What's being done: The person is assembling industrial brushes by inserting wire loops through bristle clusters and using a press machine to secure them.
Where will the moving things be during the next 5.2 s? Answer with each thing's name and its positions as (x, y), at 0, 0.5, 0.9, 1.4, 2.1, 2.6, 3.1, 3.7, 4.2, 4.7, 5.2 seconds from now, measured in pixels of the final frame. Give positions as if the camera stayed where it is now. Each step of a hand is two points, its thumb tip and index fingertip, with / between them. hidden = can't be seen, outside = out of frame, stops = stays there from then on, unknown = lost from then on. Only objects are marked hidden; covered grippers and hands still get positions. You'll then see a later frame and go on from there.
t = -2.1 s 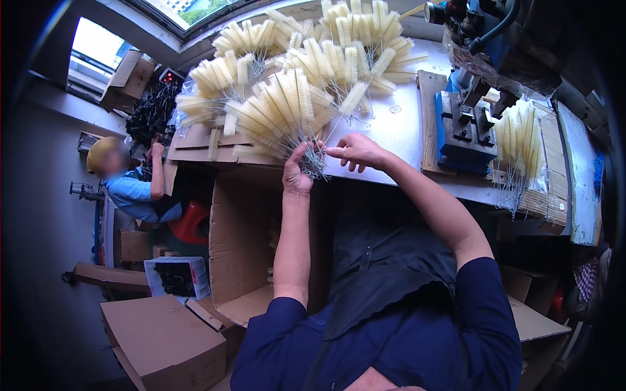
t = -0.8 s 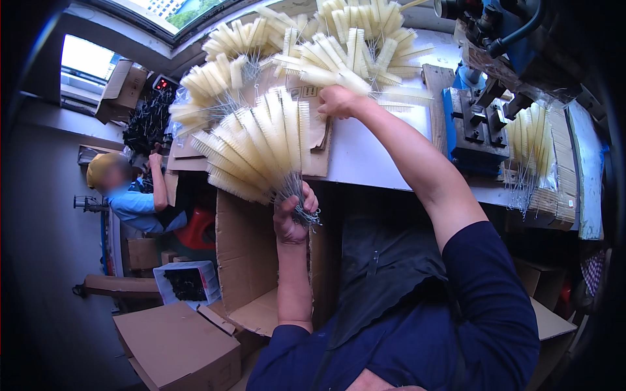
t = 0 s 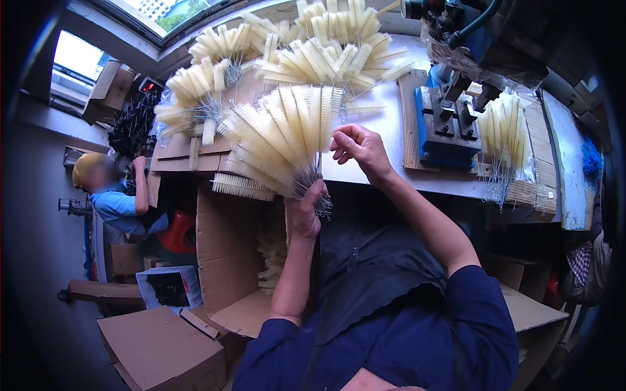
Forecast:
bunch of cream wire-handled brushes: (284, 145) (330, 165) (349, 215) (359, 233) (314, 175) (328, 149) (332, 114) (337, 114) stops
cream brush with wire loop handle: (367, 110) hidden hidden hidden (366, 238) (429, 208) (449, 145) (443, 138) (464, 156) (467, 151) (468, 152)
left hand: (320, 184)/(315, 174) (356, 214)/(343, 193) (348, 266)/(353, 227) (336, 266)/(345, 236) (336, 229)/(334, 209) (357, 200)/(355, 190) (366, 152)/(357, 148) (369, 153)/(355, 143) stops
right hand: (338, 136)/(335, 137) (410, 127)/(399, 123) (354, 141)/(338, 136) (378, 208)/(373, 202) (375, 242)/(384, 253) (423, 193)/(417, 208) (449, 119)/(440, 130) (452, 101)/(424, 113) (462, 132)/(456, 144) (464, 123)/(461, 135) (464, 125)/(459, 138)

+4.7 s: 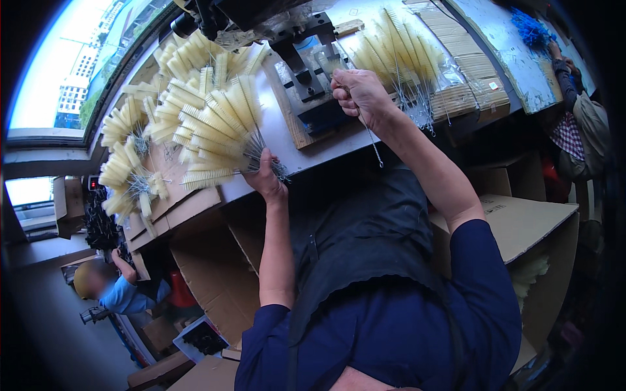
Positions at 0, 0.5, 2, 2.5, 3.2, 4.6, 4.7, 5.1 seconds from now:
bunch of cream wire-handled brushes: (223, 135) (223, 133) (240, 140) (253, 145) (225, 134) stops
cream brush with wire loop handle: hidden hidden (276, 120) (304, 86) (325, 106) (291, 121) (319, 122) (354, 100)
left hand: (267, 151)/(256, 148) (269, 151)/(255, 146) (295, 171)/(284, 159) (295, 172)/(288, 161) (273, 151)/(257, 143) (273, 150)/(260, 143) (274, 152)/(262, 145) (276, 151)/(265, 143)
right hand: (335, 71)/(338, 85) (338, 73)/(341, 88) (274, 116)/(281, 113) (295, 83)/(292, 96) (316, 87)/(315, 102) (290, 92)/(276, 109) (315, 91)/(299, 111) (348, 69)/(338, 85)

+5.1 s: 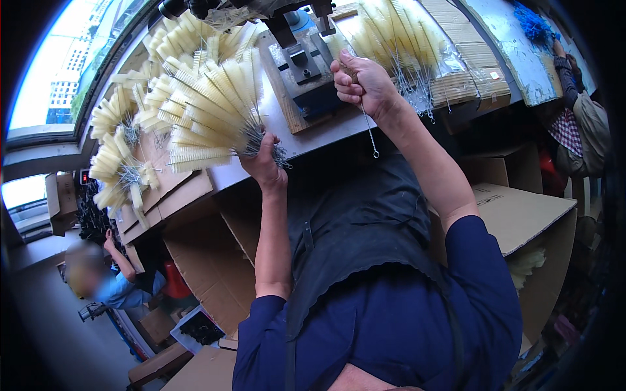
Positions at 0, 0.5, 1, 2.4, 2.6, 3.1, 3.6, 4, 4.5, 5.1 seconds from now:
bunch of cream wire-handled brushes: (217, 117) (210, 113) (205, 119) (237, 124) (228, 139) (187, 160) (196, 145) (198, 143) (201, 142) (206, 136)
cream brush with wire loop handle: hidden hidden hidden (282, 95) (321, 93) (362, 79) (316, 87) (288, 41) (310, 102) (346, 84)
left hand: (269, 136)/(258, 128) (269, 134)/(257, 126) (264, 139)/(254, 132) (293, 159)/(289, 143) (285, 161)/(280, 147) (246, 164)/(234, 156) (253, 156)/(241, 149) (254, 155)/(241, 148) (255, 157)/(243, 148) (261, 153)/(248, 144)
right hand: (345, 50)/(335, 67) (346, 50)/(339, 65) (342, 50)/(345, 64) (274, 93)/(272, 96) (319, 73)/(305, 83) (366, 59)/(344, 61) (305, 54)/(290, 76) (302, 39)/(278, 74) (299, 74)/(295, 89) (335, 55)/(331, 66)

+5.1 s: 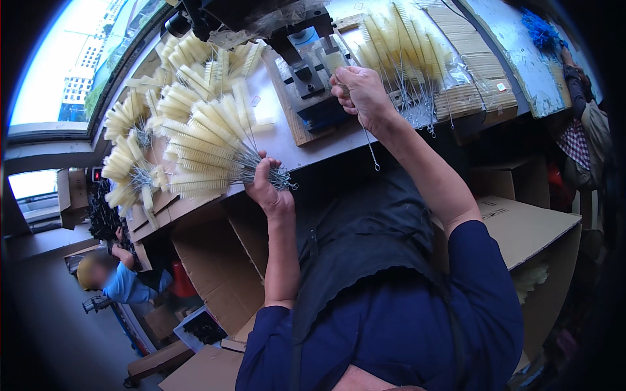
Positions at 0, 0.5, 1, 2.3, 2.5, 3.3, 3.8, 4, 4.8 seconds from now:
bunch of cream wire-handled brushes: (215, 145) (214, 145) (219, 142) (234, 154) (231, 151) (227, 147) (225, 147) (228, 146) (227, 139)
cream brush with wire loop handle: hidden hidden hidden (331, 103) (322, 103) (295, 99) (350, 94) (353, 91) (380, 62)
left hand: (267, 162)/(256, 154) (267, 162)/(256, 153) (268, 161)/(256, 152) (291, 180)/(286, 168) (288, 178)/(282, 167) (282, 172)/(276, 161) (278, 170)/(273, 160) (281, 170)/(276, 160) (284, 168)/(275, 156)
right hand: (339, 69)/(336, 80) (343, 77)/(341, 84) (343, 72)/(343, 83) (327, 75)/(314, 95) (314, 71)/(304, 93) (291, 69)/(281, 88) (343, 70)/(339, 88) (345, 68)/(342, 85) (372, 44)/(375, 57)

